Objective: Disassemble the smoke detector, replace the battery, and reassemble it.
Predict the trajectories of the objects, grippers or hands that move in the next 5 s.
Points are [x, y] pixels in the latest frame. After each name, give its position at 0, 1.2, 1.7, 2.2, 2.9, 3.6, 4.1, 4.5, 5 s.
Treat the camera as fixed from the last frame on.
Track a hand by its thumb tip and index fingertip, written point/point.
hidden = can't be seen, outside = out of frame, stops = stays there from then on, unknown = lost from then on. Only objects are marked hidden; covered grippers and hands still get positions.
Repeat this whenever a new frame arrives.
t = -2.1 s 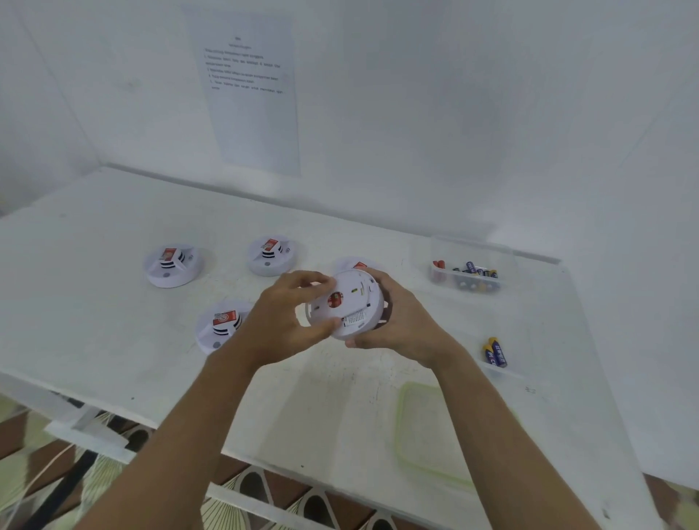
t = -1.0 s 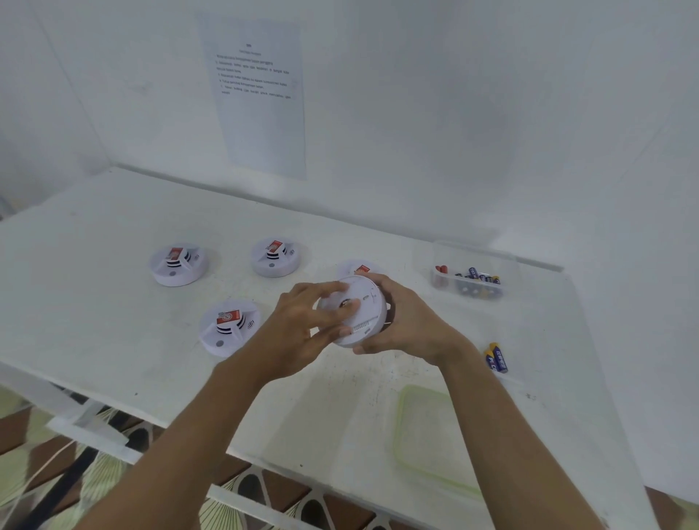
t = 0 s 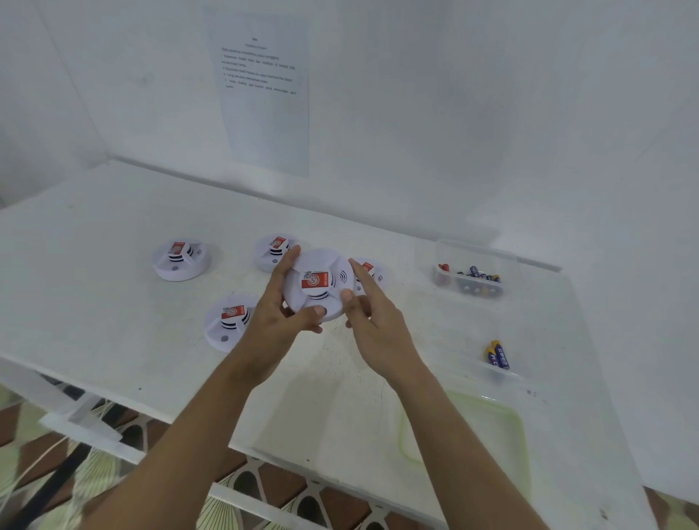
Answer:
round white smoke detector: [319, 285] [311, 288] [327, 304] [330, 312] [332, 318] [327, 319] [331, 321] [332, 323] [334, 334]
left hand: [322, 306]/[301, 250] [318, 309]/[295, 253] [304, 306]/[306, 278] [309, 310]/[312, 282] [311, 317]/[314, 288] [306, 317]/[309, 290] [309, 321]/[310, 289] [310, 323]/[311, 294] [316, 325]/[315, 304]
right hand: [345, 287]/[351, 257] [338, 293]/[344, 260] [354, 308]/[353, 285] [354, 318]/[355, 294] [357, 324]/[357, 302] [352, 324]/[352, 300] [355, 329]/[354, 302] [355, 331]/[355, 302] [358, 332]/[353, 315]

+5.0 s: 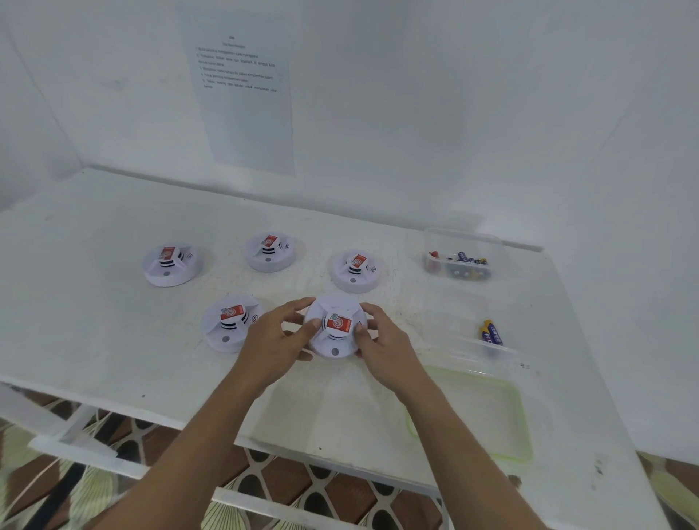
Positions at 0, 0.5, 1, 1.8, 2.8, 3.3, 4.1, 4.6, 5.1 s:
round white smoke detector: [335, 326] [340, 343] stops
round white smoke detector: [356, 270] [356, 270] [352, 264] [363, 265] [420, 267] [426, 279] [418, 267] [406, 269] [390, 273]
white mounting plate: hidden hidden hidden hidden [406, 269] [410, 283] [340, 281] [335, 285] [330, 290]
red AA battery: hidden hidden hidden hidden hidden hidden [432, 267] [421, 269] [381, 286]
red AA battery: hidden hidden hidden hidden hidden hidden [417, 271] [407, 273] [378, 287]
left hand: [317, 317]/[315, 298] [322, 331]/[314, 318] [320, 294]/[307, 276] [322, 292]/[307, 278] [404, 283]/[390, 241] [416, 302]/[409, 260] [350, 292]/[328, 280] [360, 263]/[369, 269] [384, 249]/[379, 227]
right hand: [359, 322]/[352, 305] [362, 338]/[363, 336] [349, 274]/[354, 249] [354, 291]/[353, 244] [409, 310]/[418, 241] [422, 323]/[409, 258] [408, 308]/[413, 249] [391, 309]/[404, 251] [404, 269]/[396, 261]

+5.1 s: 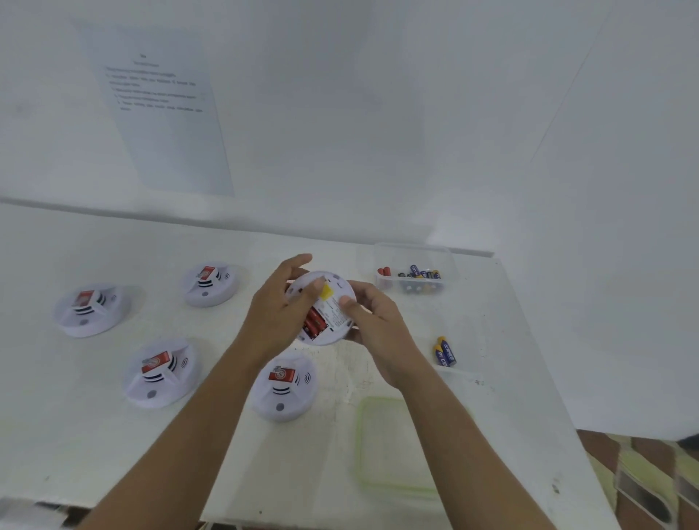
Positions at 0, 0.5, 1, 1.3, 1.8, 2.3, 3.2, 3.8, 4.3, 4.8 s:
round white smoke detector: [321, 308] [374, 309] [424, 309] [452, 305] [491, 306] [489, 307] [483, 310] [486, 306] [473, 296] [471, 280]
red AA battery: [310, 326] [356, 313] [408, 315] [433, 301] [429, 353] stops
red AA battery: [317, 320] [366, 311] [420, 312] [449, 310] [484, 305] [482, 308] [486, 314] [435, 334] [423, 352] [400, 348]
left hand: [318, 279]/[313, 255] [357, 294]/[359, 289] [400, 288]/[407, 300] [448, 297]/[435, 296] [446, 340]/[433, 332] [475, 324]/[483, 309] [494, 324]/[481, 323] [428, 308]/[423, 322] [422, 327]/[409, 346] [426, 260]/[425, 263]
right hand: [343, 298]/[335, 289] [387, 284]/[379, 275] [442, 283]/[429, 273] [468, 284]/[458, 274] [517, 287]/[507, 278] [509, 284]/[495, 275] [500, 287]/[482, 282] [508, 285]/[493, 278] [495, 277]/[482, 270] [492, 263]/[482, 257]

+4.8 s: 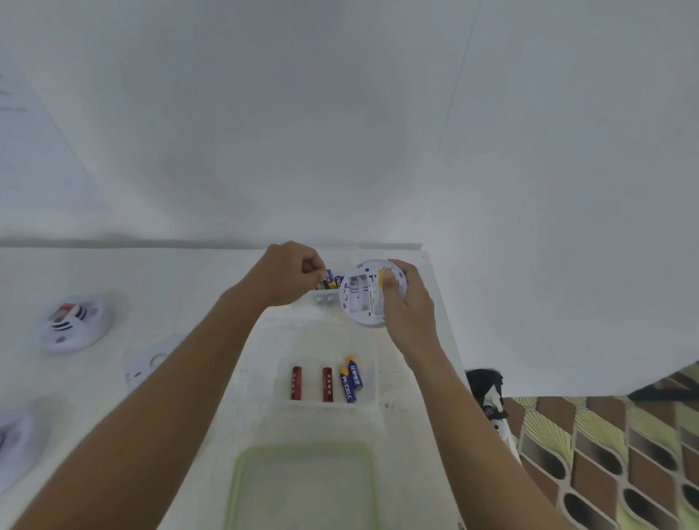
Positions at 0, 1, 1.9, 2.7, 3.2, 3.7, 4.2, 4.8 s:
round white smoke detector: [371, 292] [381, 276] [379, 283] [390, 284] [387, 286] [372, 310] [343, 340] [217, 368]
black AA battery: hidden [352, 261] [370, 285] [383, 285] [379, 287] [364, 311] [333, 345] [202, 371]
black AA battery: hidden hidden hidden hidden [361, 271] [356, 315] [323, 350] [188, 374]
left hand: [322, 272]/[323, 275] [348, 262]/[357, 250] [363, 287]/[366, 276] [326, 287]/[323, 277] [361, 268]/[362, 259] [359, 319]/[359, 301] [330, 367]/[324, 330] [179, 377]/[192, 349]
right hand: [391, 270]/[384, 263] [399, 256]/[393, 251] [399, 261]/[387, 253] [414, 264]/[404, 258] [410, 265]/[401, 259] [396, 284]/[382, 273] [364, 309]/[346, 299] [216, 426]/[232, 326]

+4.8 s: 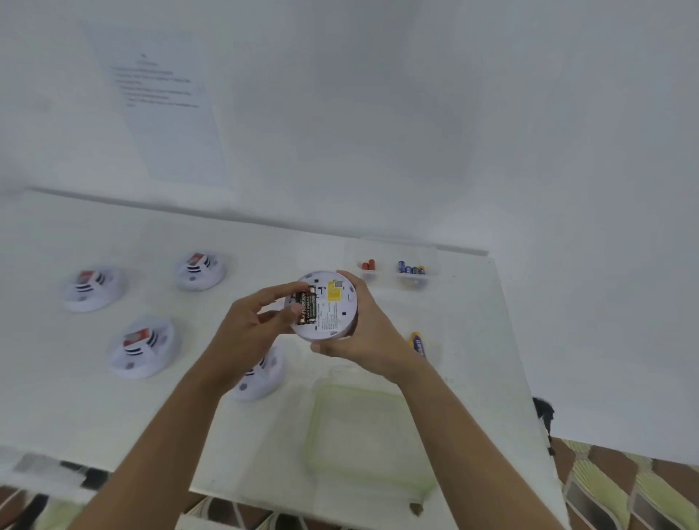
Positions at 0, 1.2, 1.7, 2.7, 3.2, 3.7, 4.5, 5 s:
round white smoke detector: [322, 306] [299, 303] [293, 304] [288, 306] [284, 304] [287, 306] stops
white mounting plate: hidden [257, 274] [279, 299] [274, 302] [246, 269] [265, 288] [269, 305] [278, 310]
black AA battery: [311, 306] [289, 302] hidden hidden [273, 304] hidden hidden hidden
black AA battery: [301, 306] [280, 302] hidden hidden hidden hidden hidden hidden
left hand: [299, 304]/[308, 286] [266, 282]/[265, 245] [292, 317]/[297, 271] [287, 318]/[285, 271] [265, 271]/[255, 258] [262, 272]/[244, 282] [271, 325]/[277, 278] [283, 329]/[287, 287]
right hand: [315, 351]/[333, 279] [286, 345]/[309, 282] [283, 345]/[296, 276] [280, 344]/[288, 278] [278, 345]/[290, 278] [280, 345]/[296, 279] [282, 350]/[291, 281] [284, 353]/[288, 284]

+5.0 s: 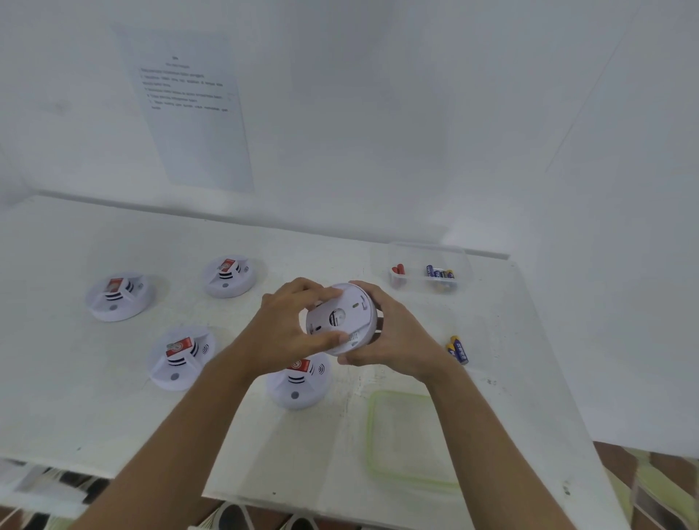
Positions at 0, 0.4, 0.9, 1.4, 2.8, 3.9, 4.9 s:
round white smoke detector: [344, 318] [343, 320] [347, 305] [314, 297] [311, 299] [240, 323] [289, 286]
white mounting plate: [337, 317] [340, 318] [345, 297] hidden hidden hidden hidden
left hand: [345, 336]/[342, 293] [342, 334]/[344, 290] [308, 335]/[326, 290] [284, 281]/[283, 261] [310, 325]/[291, 268] [217, 334]/[222, 294] [275, 293]/[268, 257]
right hand: [344, 360]/[342, 290] [342, 362]/[342, 290] [339, 333]/[342, 293] [345, 286]/[337, 270] [354, 291]/[343, 274] [285, 317]/[272, 298] [315, 288]/[313, 264]

